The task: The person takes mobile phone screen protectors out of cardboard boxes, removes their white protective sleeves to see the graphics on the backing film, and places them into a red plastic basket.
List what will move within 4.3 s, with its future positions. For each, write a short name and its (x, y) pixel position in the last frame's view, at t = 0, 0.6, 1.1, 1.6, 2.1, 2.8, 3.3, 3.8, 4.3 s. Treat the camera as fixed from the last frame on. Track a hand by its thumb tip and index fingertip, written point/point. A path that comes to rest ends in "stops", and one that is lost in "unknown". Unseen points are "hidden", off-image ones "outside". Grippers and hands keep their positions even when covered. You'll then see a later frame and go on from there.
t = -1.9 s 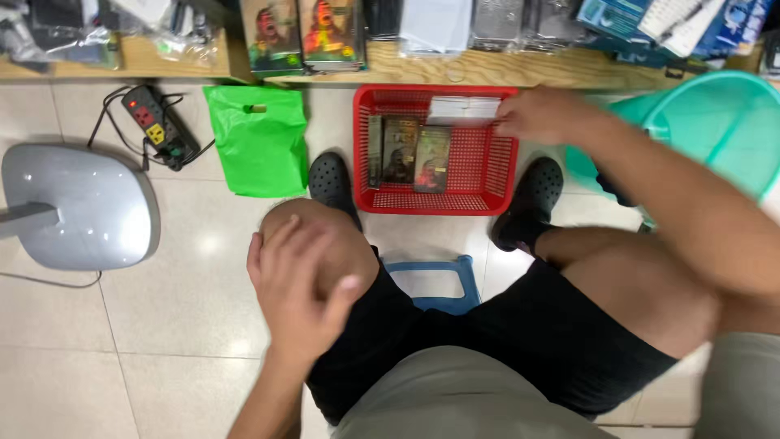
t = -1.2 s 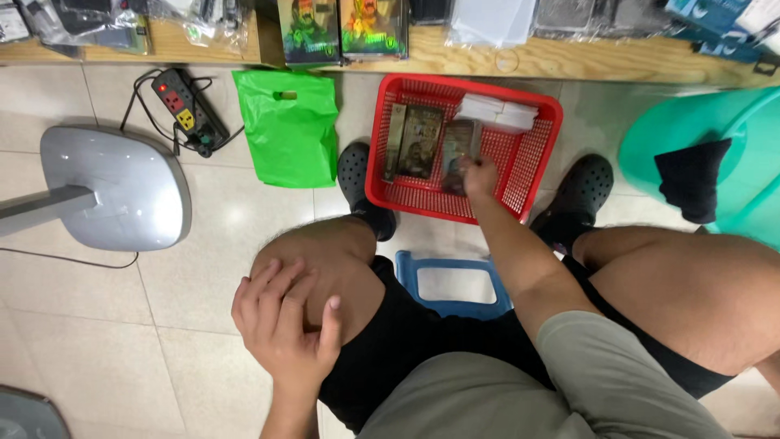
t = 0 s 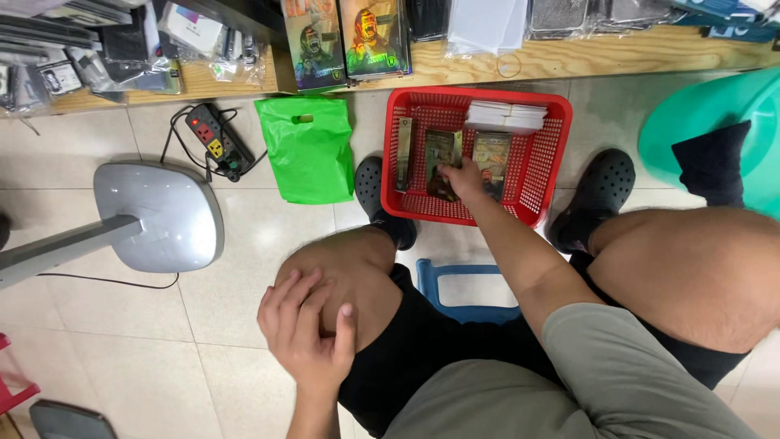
holographic King Kong Glass box: (444, 162) (432, 148) (470, 156) (514, 165) (519, 174) stops
holographic King Kong Glass box: (403, 152) (409, 144) (458, 157) (516, 156) (519, 206) (579, 211) (583, 334) (601, 242) (643, 361)
left hand: (343, 301)/(332, 286) (355, 309)/(345, 293) (356, 304)/(345, 291) (363, 306)/(348, 295) (373, 300)/(359, 290) (424, 312)/(392, 277) (563, 249)/(510, 194) (528, 193)/(546, 123) (557, 251)/(565, 218)
right hand: (439, 165)/(453, 161) (395, 149)/(420, 151) (460, 155)/(490, 153) (514, 156)/(520, 153) (527, 200)/(523, 203) (576, 192)/(577, 172) (645, 340)/(695, 299) (589, 213)/(616, 174) (689, 245)/(640, 239)

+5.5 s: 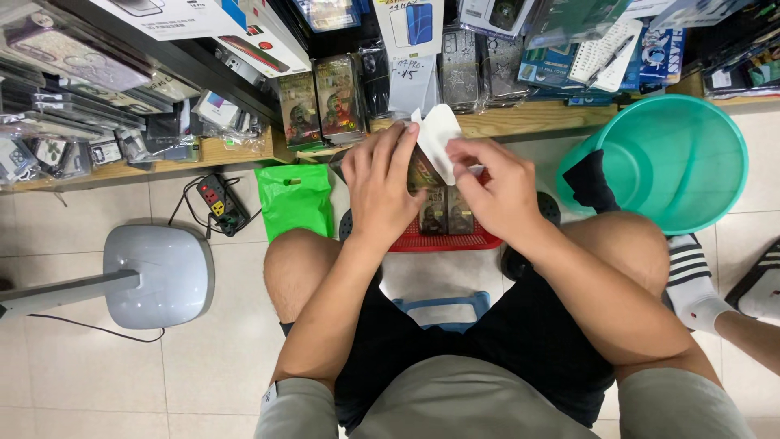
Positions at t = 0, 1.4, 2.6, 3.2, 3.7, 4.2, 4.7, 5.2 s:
holographic King Kong Glass box: (429, 156) (328, 102) (437, 210) stops
stack of white-sleeved screen protectors: hidden (438, 123) (519, 96) (469, 174) (439, 126) (438, 121) (392, 119) (362, 137)
left hand: (416, 187)/(414, 125) (417, 117)/(459, 82) (459, 194)/(412, 175) (456, 187)/(505, 186) (424, 148)/(430, 126) (402, 134)/(417, 123) (392, 123)/(386, 106) (361, 128)/(353, 120)
right hand: (461, 162)/(448, 147) (439, 135)/(431, 111) (555, 90)/(564, 82) (488, 168)/(490, 145) (464, 131)/(475, 125) (463, 118)/(470, 118) (482, 93)/(454, 104) (442, 212)/(449, 214)

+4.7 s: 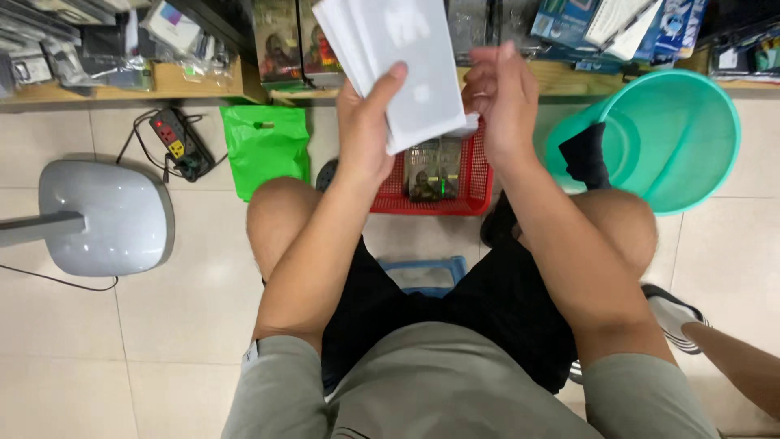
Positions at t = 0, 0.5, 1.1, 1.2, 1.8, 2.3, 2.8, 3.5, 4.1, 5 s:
stack of white-sleeved screen protectors: (396, 67) (353, 58) (366, 61) (372, 67) (401, 109) (394, 134) (396, 172) (429, 165) stops
white protective sleeve: hidden hidden hidden hidden (447, 95) (547, 55) (550, 60) (486, 67) (408, 104) (406, 138)
left hand: (403, 73)/(395, 50) (364, 75)/(354, 62) (377, 83)/(367, 68) (384, 90)/(373, 74) (410, 90)/(413, 87) (393, 128)/(386, 127) (395, 170)/(379, 165) (430, 29)/(490, 25) (360, 68)/(465, 89) (345, 76)/(458, 112)
right hand: (508, 46)/(470, 56) (428, 174)/(435, 176) (448, 173)/(465, 169) (448, 162)/(463, 156) (450, 92)/(455, 90) (566, 52)/(556, 49) (563, 66)/(563, 64) (507, 71)/(497, 65) (422, 152)/(411, 130) (511, 104)/(474, 63)

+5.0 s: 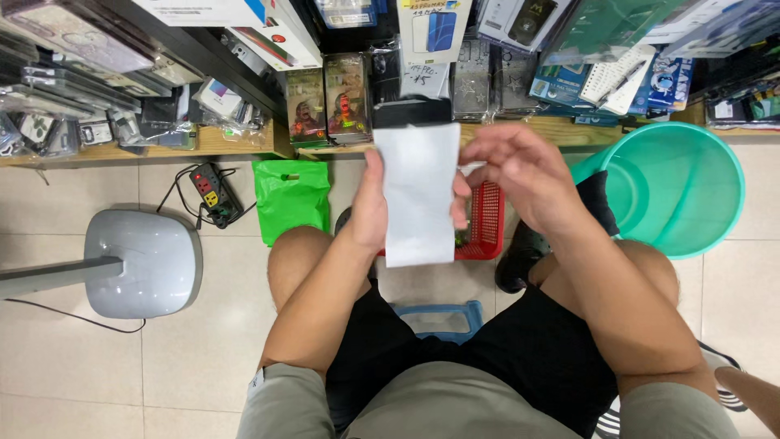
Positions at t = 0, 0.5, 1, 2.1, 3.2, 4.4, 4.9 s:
white protective sleeve: (418, 194) (482, 257) (468, 250) (438, 207) (425, 187) (381, 173) (436, 198)
black screen protector with gorilla graphic: (414, 152) (515, 173) (496, 171) (449, 202) (432, 187) (393, 161) (447, 189)
left hand: (367, 146)/(462, 171) (445, 196)/(533, 251) (441, 183)/(526, 218) (408, 170)/(488, 188) (386, 155)/(463, 157) (343, 133)/(425, 126) (403, 156)/(475, 152)
right hand: (508, 164)/(476, 130) (597, 136)/(518, 93) (568, 105)/(507, 83) (494, 215)/(473, 139) (481, 256)/(466, 185) (448, 282)/(416, 231) (443, 272)/(416, 221)

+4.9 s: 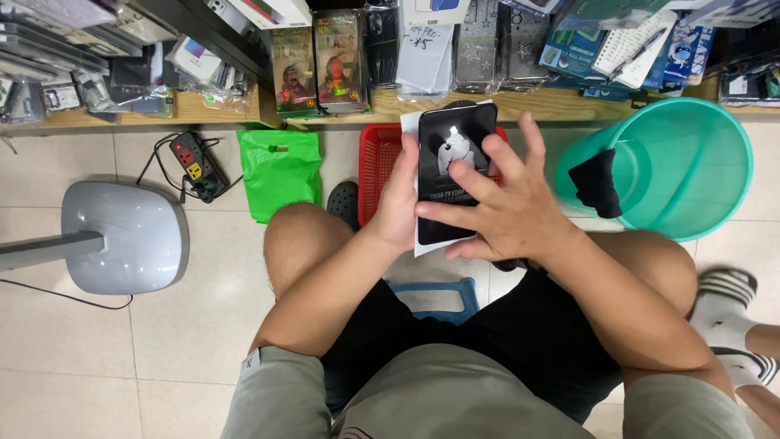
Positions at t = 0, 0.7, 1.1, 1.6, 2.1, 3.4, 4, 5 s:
white protective sleeve: (441, 183) (436, 191) (462, 144) (441, 153) (421, 164) (433, 168) (435, 168) (444, 151)
black screen protector with gorilla graphic: (453, 173) (451, 185) (475, 147) (510, 144) (590, 135) (565, 144) (566, 146) (563, 136)
left hand: (406, 135)/(487, 132) (405, 152)/(487, 155) (468, 158)/(468, 104) (457, 155)/(448, 107) (427, 145)/(437, 122) (445, 150)/(448, 120) (446, 151)/(447, 120) (442, 139)/(448, 149)
right hand: (447, 263)/(419, 209) (485, 211)/(484, 110) (464, 177)/(495, 88) (571, 99)/(526, 57) (685, 65)/(618, 25) (648, 73)/(590, 47) (649, 80)/(591, 53) (616, 125)/(559, 61)

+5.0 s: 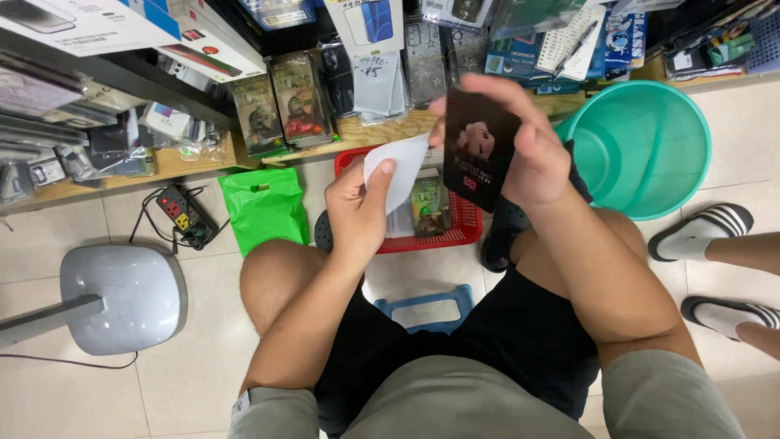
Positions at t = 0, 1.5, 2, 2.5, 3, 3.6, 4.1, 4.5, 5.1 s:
white protective sleeve: (396, 173) (360, 225) (351, 208) (423, 201) (416, 178) (413, 169) stops
black screen protector with gorilla graphic: (480, 149) (416, 170) hidden hidden hidden hidden hidden hidden hidden
left hand: (386, 163)/(397, 171) (415, 171)/(420, 180) (384, 145)/(393, 147) (357, 148)/(349, 127) (338, 156)/(324, 134) (337, 169)/(329, 148) (361, 174)/(353, 152) (363, 170)/(358, 152) (352, 164)/(347, 148)
right hand: (519, 134)/(464, 83) (443, 136)/(420, 124) (415, 157)/(413, 146) (450, 186)/(448, 182) (419, 206)/(420, 189) (412, 216)/(413, 212) (382, 240)/(384, 218) (385, 223)/(398, 198) (389, 228)/(407, 199)

